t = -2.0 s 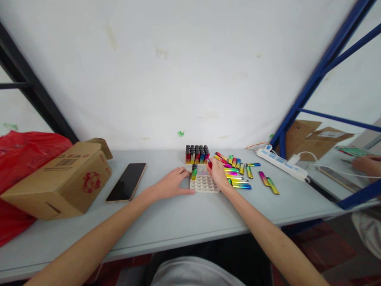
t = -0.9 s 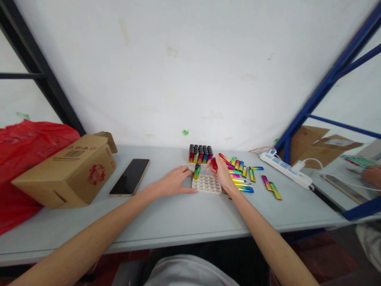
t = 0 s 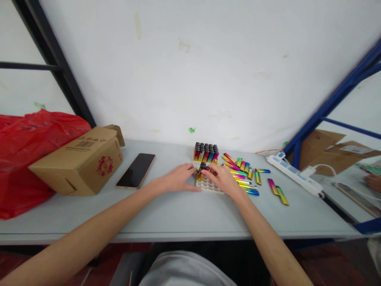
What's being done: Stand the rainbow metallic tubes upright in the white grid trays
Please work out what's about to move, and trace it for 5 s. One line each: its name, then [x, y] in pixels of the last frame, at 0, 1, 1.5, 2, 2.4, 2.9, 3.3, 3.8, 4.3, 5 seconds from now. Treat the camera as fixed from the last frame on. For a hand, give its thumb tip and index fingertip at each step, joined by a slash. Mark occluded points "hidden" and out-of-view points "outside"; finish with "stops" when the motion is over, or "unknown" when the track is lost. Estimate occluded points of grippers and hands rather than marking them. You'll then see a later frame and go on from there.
silver-gold rainbow tube: hidden [226, 168] [226, 160] [222, 163] [222, 161] [222, 162] [223, 162] [217, 170] [201, 178] [202, 177]
right hand: [202, 172]/[207, 177] [223, 164]/[224, 166] [225, 163]/[225, 163] [222, 155]/[223, 158] [220, 156]/[224, 168] [218, 159]/[224, 169] [218, 160]/[223, 169] [215, 162]/[220, 171] [202, 178]/[206, 182] [251, 168]/[250, 170]

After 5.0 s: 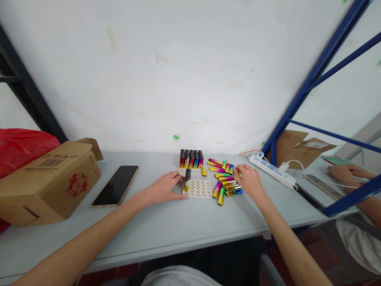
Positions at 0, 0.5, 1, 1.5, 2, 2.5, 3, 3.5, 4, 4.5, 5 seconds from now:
blue-gold rainbow tube: [245, 168] [245, 167] [217, 161] [203, 170] [208, 173] [208, 173] [208, 172] [194, 183] [188, 186] [182, 188] [182, 188]
right hand: [234, 169]/[234, 172] [245, 168]/[244, 167] [216, 161]/[217, 160] [202, 162]/[202, 168] [202, 170]/[207, 179] [201, 167]/[207, 178] [201, 167]/[206, 175] [192, 180]/[197, 184] [187, 187]/[191, 187] [204, 168]/[205, 174] [232, 165]/[235, 162]

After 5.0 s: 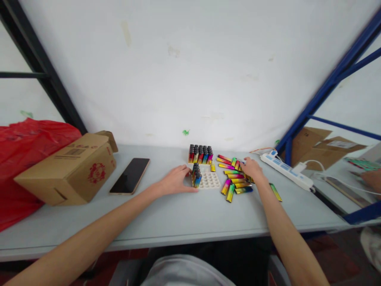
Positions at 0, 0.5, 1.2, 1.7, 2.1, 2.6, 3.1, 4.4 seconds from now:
white grid tray: [207, 178] [205, 181] [204, 182] stops
blue-gold rainbow tube: [243, 164] [243, 156] [218, 164] [217, 166] [216, 165] [205, 170] [200, 172] [200, 172]
right hand: [241, 163]/[245, 159] [242, 151]/[240, 153] [216, 157]/[219, 169] [214, 158]/[217, 172] [215, 154]/[209, 165] [202, 168]/[204, 166] [198, 174]/[199, 171] [225, 155]/[224, 155]

